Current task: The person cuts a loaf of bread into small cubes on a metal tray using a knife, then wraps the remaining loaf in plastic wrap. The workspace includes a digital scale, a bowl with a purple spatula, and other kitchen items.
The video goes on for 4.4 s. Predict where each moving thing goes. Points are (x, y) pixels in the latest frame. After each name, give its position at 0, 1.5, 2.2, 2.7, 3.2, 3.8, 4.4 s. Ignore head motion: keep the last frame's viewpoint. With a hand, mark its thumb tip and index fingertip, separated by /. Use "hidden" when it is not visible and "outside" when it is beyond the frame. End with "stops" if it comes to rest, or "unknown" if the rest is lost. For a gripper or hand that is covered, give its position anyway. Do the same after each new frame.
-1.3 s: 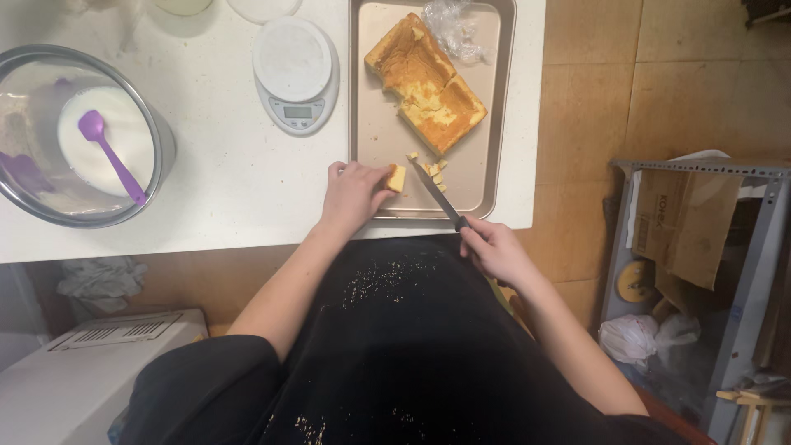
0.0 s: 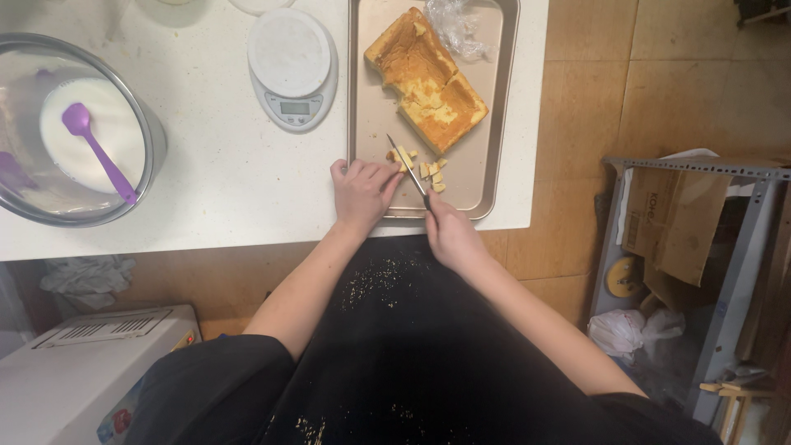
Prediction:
black-handled knife: (421, 192) (428, 205) (436, 219) (437, 213) (416, 203) (441, 227) (452, 212)
small cut bread pieces: (398, 162) (386, 168) (386, 166) (387, 169) (381, 167) (386, 167) (383, 178)
left hand: (400, 175)/(398, 167) (393, 186)/(383, 177) (388, 180)/(381, 178) (374, 181)/(380, 157) (386, 182)/(383, 177) (385, 180)/(381, 172) (378, 191)/(369, 179)
right hand: (429, 213)/(429, 189) (437, 230)/(435, 204) (447, 242)/(446, 217) (446, 239)/(445, 211) (425, 223)/(423, 200) (454, 249)/(450, 225) (464, 236)/(459, 210)

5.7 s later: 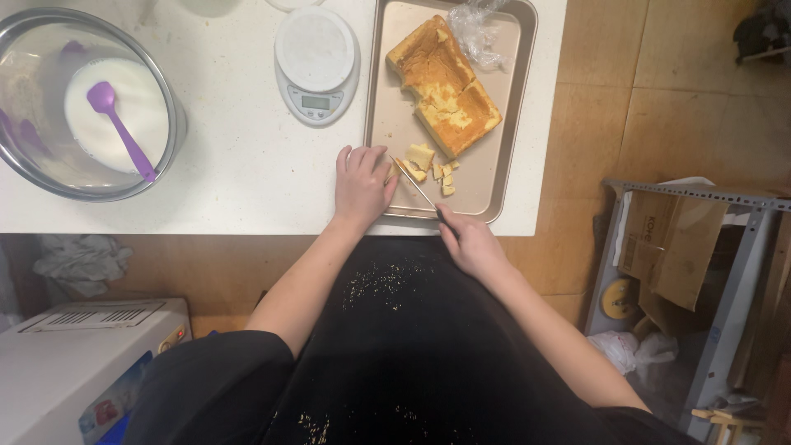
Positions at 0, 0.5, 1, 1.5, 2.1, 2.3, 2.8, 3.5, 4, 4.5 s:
black-handled knife: (435, 206) (429, 202) (438, 216) (431, 214) (427, 213) (449, 205) (474, 210) (452, 221) (450, 224) (461, 222)
small cut bread pieces: (394, 171) (393, 167) (390, 170) (386, 170) (385, 170) (399, 169) (417, 169) (412, 173) stops
left hand: (394, 178)/(388, 167) (394, 177)/(386, 166) (386, 185)/(378, 167) (385, 179)/(377, 172) (380, 184)/(373, 175) (391, 186)/(388, 168) (402, 181)/(414, 162) (406, 183)/(403, 179) (398, 177)/(400, 169) (392, 179)/(399, 168)
right hand: (441, 227)/(439, 204) (437, 223)/(434, 202) (449, 239)/(446, 213) (439, 233)/(436, 211) (435, 233)/(432, 208) (456, 228)/(455, 205) (479, 230)/(480, 208) (462, 244)/(459, 219) (460, 245)/(457, 220) (472, 248)/(470, 224)

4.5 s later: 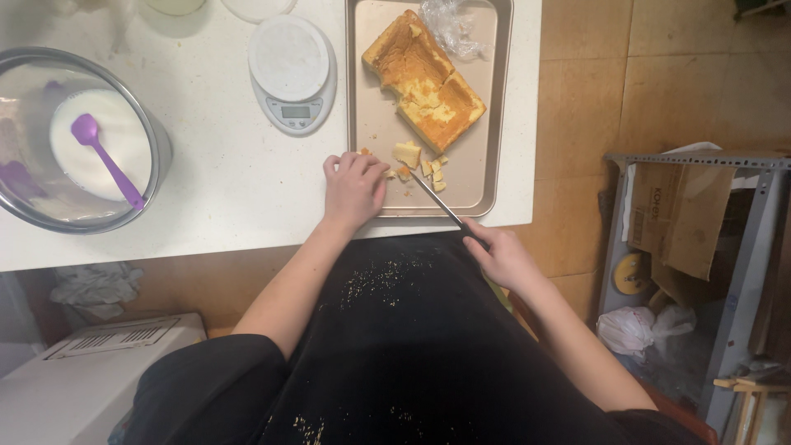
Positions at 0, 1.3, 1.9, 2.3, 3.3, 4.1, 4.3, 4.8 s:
black-handled knife: (455, 218) (456, 215) (450, 212) (448, 211) (438, 210) (455, 227) (477, 217) (473, 209)
small cut bread pieces: (397, 169) (401, 172) (404, 174) (406, 178) (401, 176) (399, 170) (405, 156) (406, 179)
left hand: (381, 181)/(386, 170) (399, 181)/(395, 177) (400, 184)/(398, 178) (406, 190)/(405, 187) (401, 182)/(397, 178) (389, 183)/(393, 163) (385, 164)/(392, 142) (411, 187)/(407, 178)
right hand: (467, 243)/(464, 219) (465, 237)/(458, 212) (461, 237)/(456, 214) (458, 234)/(454, 210) (445, 229)/(444, 207) (469, 250)/(466, 228) (493, 245)/(491, 225) (485, 234)/(483, 211)

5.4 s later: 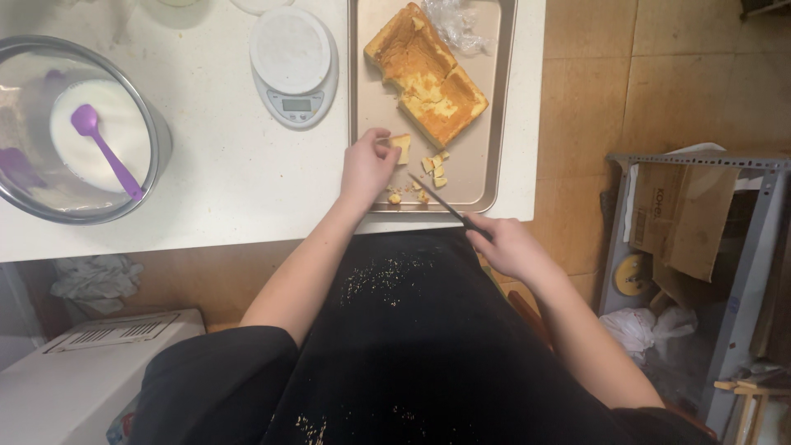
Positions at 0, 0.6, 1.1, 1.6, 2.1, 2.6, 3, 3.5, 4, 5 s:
black-handled knife: (457, 215) (437, 185) (445, 197) (434, 191) (429, 186) (441, 206) (434, 195) (428, 191) (428, 191) (457, 211)
left hand: (398, 150)/(387, 134) (403, 166)/(395, 142) (401, 167)/(396, 143) (400, 166)/(395, 144) (399, 166)/(391, 137) (400, 165)/(393, 141) (397, 167)/(392, 142) (400, 166)/(393, 138) (399, 165)/(395, 140) (387, 158)/(397, 141)
right hand: (472, 237)/(463, 216) (445, 209)/(447, 182) (455, 221)/(454, 196) (440, 215)/(442, 189) (434, 209)/(437, 184) (450, 232)/(450, 206) (441, 220)/(443, 191) (434, 212)/(437, 185) (433, 210)/(436, 184) (467, 239)/(467, 209)

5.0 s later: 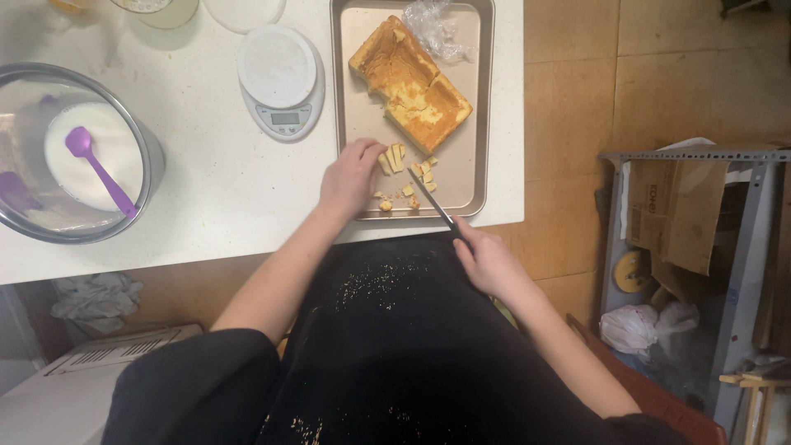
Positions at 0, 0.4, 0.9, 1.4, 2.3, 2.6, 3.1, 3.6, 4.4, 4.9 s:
black-handled knife: (445, 215) (453, 215) (439, 208) (416, 194) (420, 194) (419, 193) (424, 202) (412, 197) (474, 207) (507, 198)
small cut bread pieces: (391, 159) (393, 160) (389, 155) (387, 160) (389, 159) (389, 160) (386, 159) (386, 159) (398, 156) (420, 171)
left hand: (374, 167)/(382, 149) (379, 158)/(393, 155) (390, 173)/(379, 153) (385, 174)/(375, 156) (391, 169)/(380, 151) (391, 169)/(383, 152) (390, 172)/(374, 147) (383, 174)/(373, 157) (392, 171)/(384, 137) (416, 175)/(419, 161)
right hand: (456, 242)/(455, 213) (462, 242)/(461, 212) (447, 231)/(446, 205) (427, 221)/(427, 192) (429, 220)/(430, 192) (429, 219)/(428, 192) (435, 227)/(436, 200) (422, 220)/(424, 193) (485, 237)/(484, 210) (513, 217)/(506, 195)

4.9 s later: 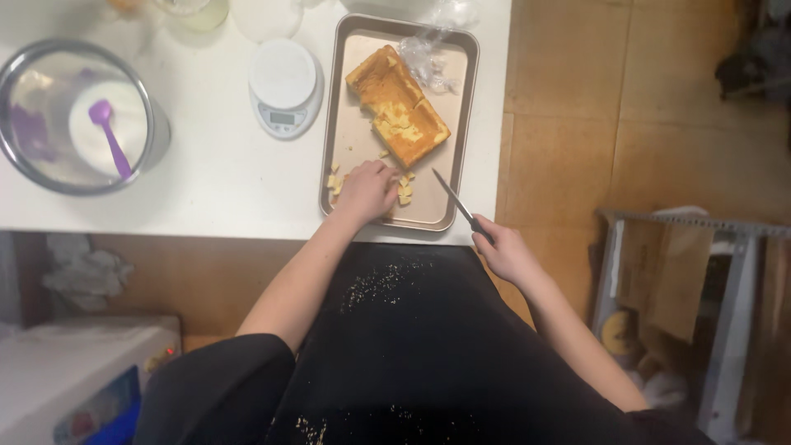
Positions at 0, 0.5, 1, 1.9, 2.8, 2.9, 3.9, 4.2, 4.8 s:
black-handled knife: (466, 214) (466, 200) (463, 197) (481, 196) (471, 176) (457, 164) (241, 145) stops
crumpled clear plastic wrap: (426, 59) (426, 59) (426, 59) (426, 59) (426, 59) (426, 59) (426, 59) (428, 50) (459, 94)
small cut bread pieces: (400, 187) (388, 199) (385, 201) (390, 196) (395, 205) stops
left hand: (392, 186)/(397, 174) (369, 195)/(377, 182) (359, 195)/(364, 180) (388, 207)/(386, 203) (376, 189)/(377, 175) (370, 184)/(362, 174) (265, 142)/(259, 137) (287, 147)/(280, 137) (425, 90)/(443, 93)
right hand: (475, 236)/(473, 217) (490, 218)/(475, 200) (487, 208)/(471, 195) (503, 212)/(488, 195) (487, 197)/(476, 179) (473, 192)/(466, 177) (405, 123)/(411, 109) (430, 62)/(440, 61) (475, 95)/(452, 88)

